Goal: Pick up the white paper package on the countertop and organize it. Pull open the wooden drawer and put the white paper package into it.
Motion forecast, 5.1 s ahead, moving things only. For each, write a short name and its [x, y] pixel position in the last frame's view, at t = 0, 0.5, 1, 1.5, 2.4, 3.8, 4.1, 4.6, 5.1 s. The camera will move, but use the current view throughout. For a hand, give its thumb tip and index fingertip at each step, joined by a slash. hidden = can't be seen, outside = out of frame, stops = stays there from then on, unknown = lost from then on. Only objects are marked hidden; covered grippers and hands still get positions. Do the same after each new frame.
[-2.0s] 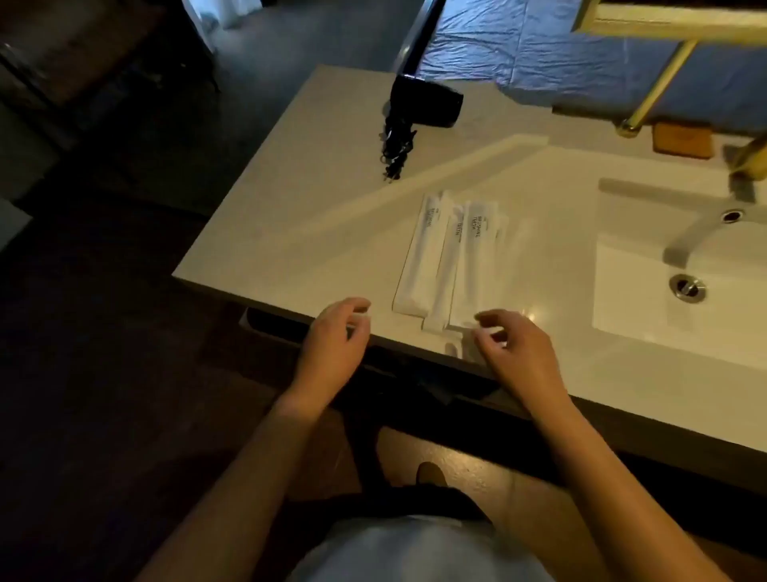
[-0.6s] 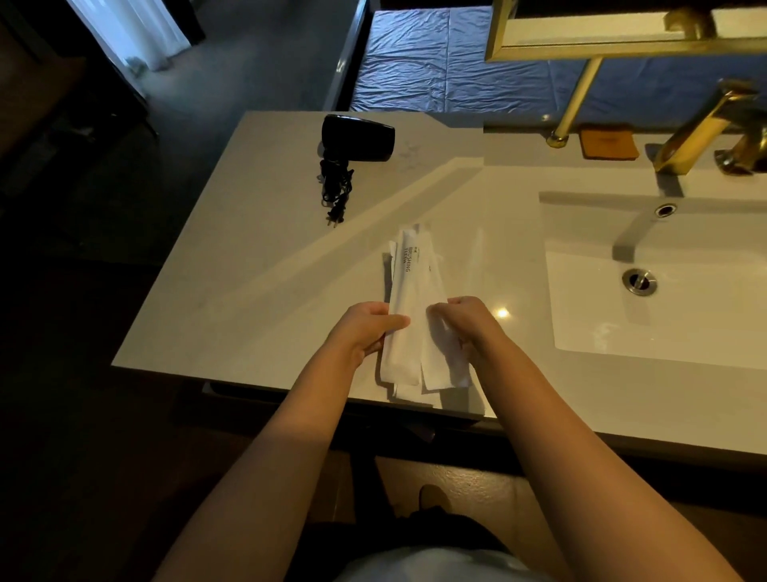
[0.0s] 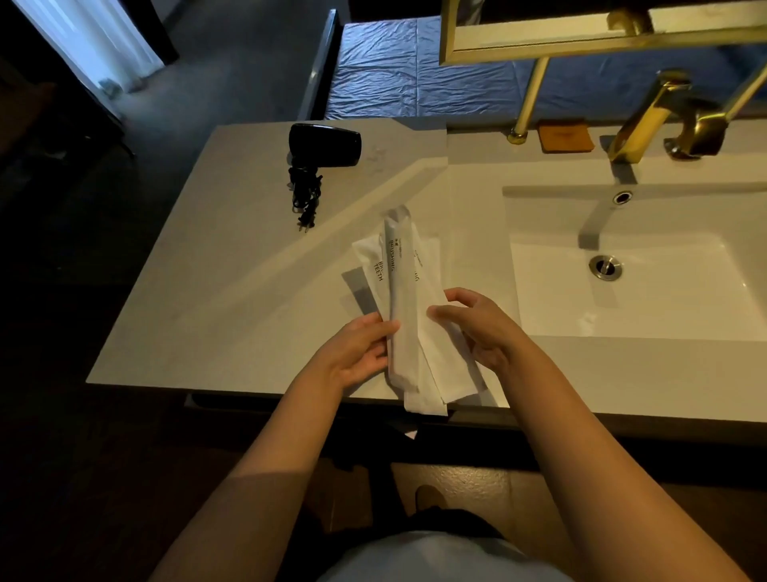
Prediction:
white paper toothbrush package: [405, 306] [446, 324] [472, 531] outside outside outside outside outside outside
white paper toothbrush package: [383, 294] [424, 315] [453, 509] outside outside outside outside outside outside
white paper toothbrush package: [441, 324] [527, 357] outside outside outside outside outside outside outside
white paper toothbrush package: hidden [517, 375] outside outside outside outside outside outside outside
left hand: [402, 324]/[410, 316] [429, 342]/[431, 335] [440, 518]/[446, 504] outside/[517, 578] outside outside outside outside outside
right hand: [424, 312]/[427, 305] [524, 353]/[531, 354] outside outside outside outside outside outside outside

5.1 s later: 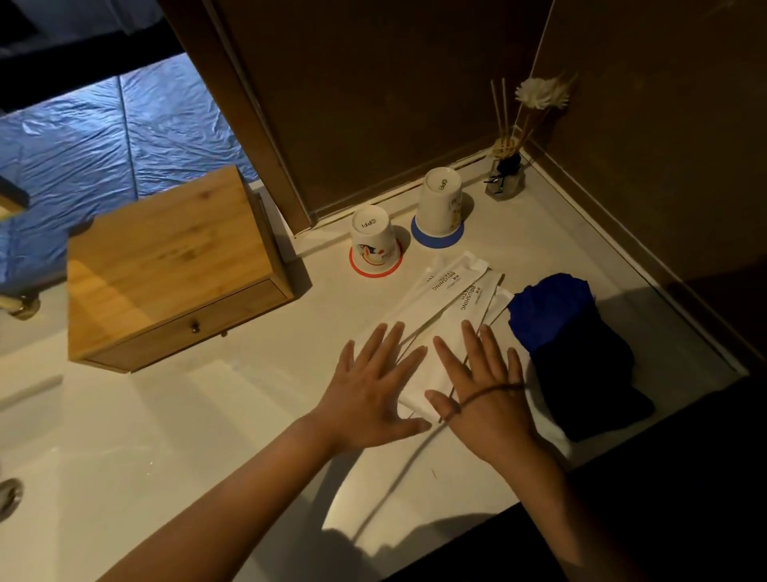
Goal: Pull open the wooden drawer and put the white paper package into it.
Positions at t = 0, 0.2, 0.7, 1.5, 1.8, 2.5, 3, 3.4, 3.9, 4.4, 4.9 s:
white paper toothbrush package: [429, 302] [429, 302] [429, 302] [429, 302] [429, 302] [429, 302] [429, 302] [420, 285] [284, 275] [197, 368] [204, 355]
wooden drawer with metal knob: [192, 326] [192, 326] [192, 326] [201, 322] [190, 342] [194, 383] stops
left hand: [429, 424]/[425, 344] [423, 406]/[421, 333] [378, 361]/[385, 303] [163, 288]/[167, 250] stops
right hand: [427, 391]/[439, 337] [424, 376]/[441, 325] [407, 343]/[431, 302] [195, 325]/[189, 344] [204, 361]/[190, 381] [220, 441]/[206, 462] [327, 384]/[326, 401] [394, 304]/[379, 287] [255, 285]/[250, 274] [177, 394]/[158, 387] [184, 403]/[193, 356]

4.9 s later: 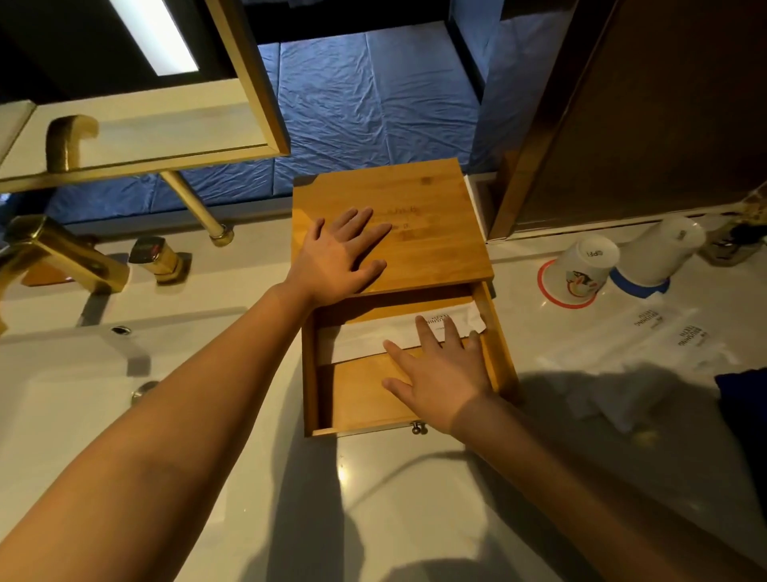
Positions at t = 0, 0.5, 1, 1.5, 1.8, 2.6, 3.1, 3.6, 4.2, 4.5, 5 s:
white paper toothbrush package: [399, 334] [393, 300] stops
white paper toothbrush package: [609, 341] [609, 341] [609, 341] [609, 341] [619, 344] [405, 337] [403, 327] [399, 326] stops
right hand: [382, 376]/[386, 331] [374, 337]/[383, 294] [410, 342]/[409, 315] [595, 358]/[576, 329] [584, 349]/[571, 331] [372, 374]/[366, 362] [369, 341]/[362, 312] [382, 363]/[387, 318] [558, 369]/[549, 346] [659, 405]/[630, 377] [626, 392]/[633, 377]

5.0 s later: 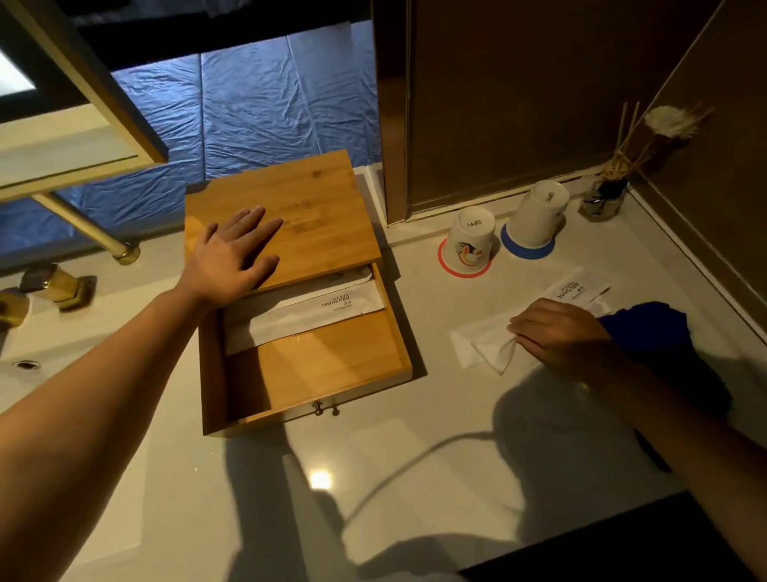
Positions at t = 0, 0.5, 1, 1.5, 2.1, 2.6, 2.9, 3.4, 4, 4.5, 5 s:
white paper toothbrush package: [542, 319] [357, 306] [298, 351] [296, 341] [304, 348] stops
white paper toothbrush package: [531, 328] [531, 328] [531, 328] [531, 328] [531, 328] [531, 328] [521, 328] [470, 281] [297, 361] [305, 376] [306, 382]
right hand: [513, 346]/[519, 332] [339, 317]/[338, 303] [288, 378]/[274, 369] [263, 357]/[269, 323] [293, 372]/[309, 338] [457, 347]/[449, 325] [494, 344]/[481, 330] [448, 289]/[449, 278] [271, 393]/[254, 383] [259, 408]/[273, 369] [274, 411]/[280, 376]

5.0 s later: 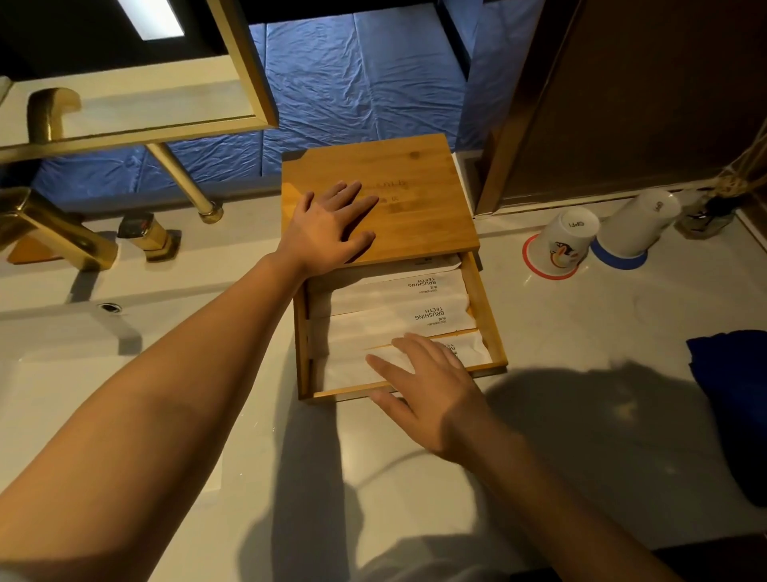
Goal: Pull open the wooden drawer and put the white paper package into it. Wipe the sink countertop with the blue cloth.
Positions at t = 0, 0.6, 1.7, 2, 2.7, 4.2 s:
wooden drawer with metal knob: [399, 330] [398, 328] [387, 271] stops
blue cloth: [733, 402] [733, 402] [733, 402] [733, 402] [733, 402] [736, 420]
left hand: [371, 229]/[374, 193] [371, 228]/[374, 193] [369, 229]/[373, 193] [368, 231]/[374, 194] [366, 232]/[374, 192] [570, 491]/[534, 425]
right hand: [372, 385]/[370, 352] [394, 389]/[390, 406] [383, 271]/[372, 283] [383, 272]/[372, 285] [378, 265]/[369, 281] [740, 438]/[720, 410]

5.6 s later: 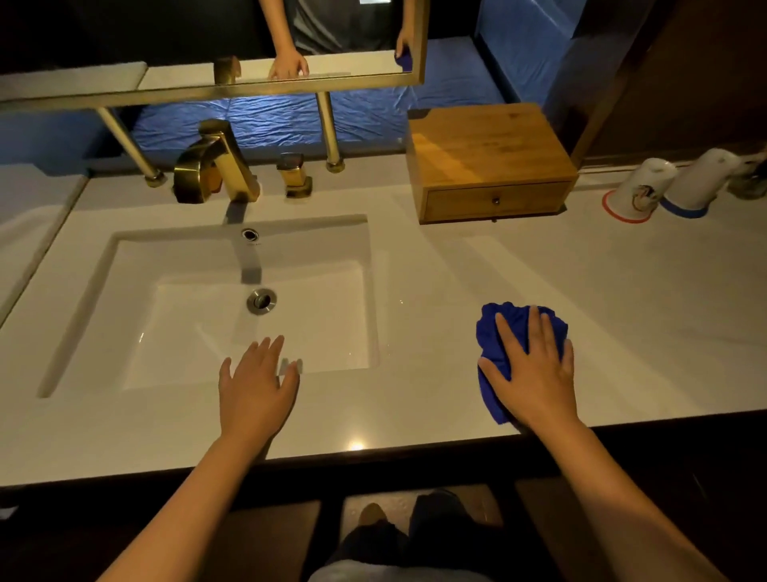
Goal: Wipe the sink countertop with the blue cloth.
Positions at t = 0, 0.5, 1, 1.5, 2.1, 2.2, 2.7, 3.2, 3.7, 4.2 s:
blue cloth: [519, 354] [408, 326] [380, 301] [495, 285] [368, 284] [354, 300] [417, 263] [348, 279] [409, 354] [374, 372]
right hand: [484, 356]/[504, 314] [389, 334]/[395, 300] [390, 275]/[392, 255] [472, 286]/[488, 255] [361, 288]/[360, 261] [350, 296]/[345, 268] [403, 264]/[412, 238] [349, 279]/[338, 271] [410, 342]/[405, 313] [387, 386]/[369, 335]

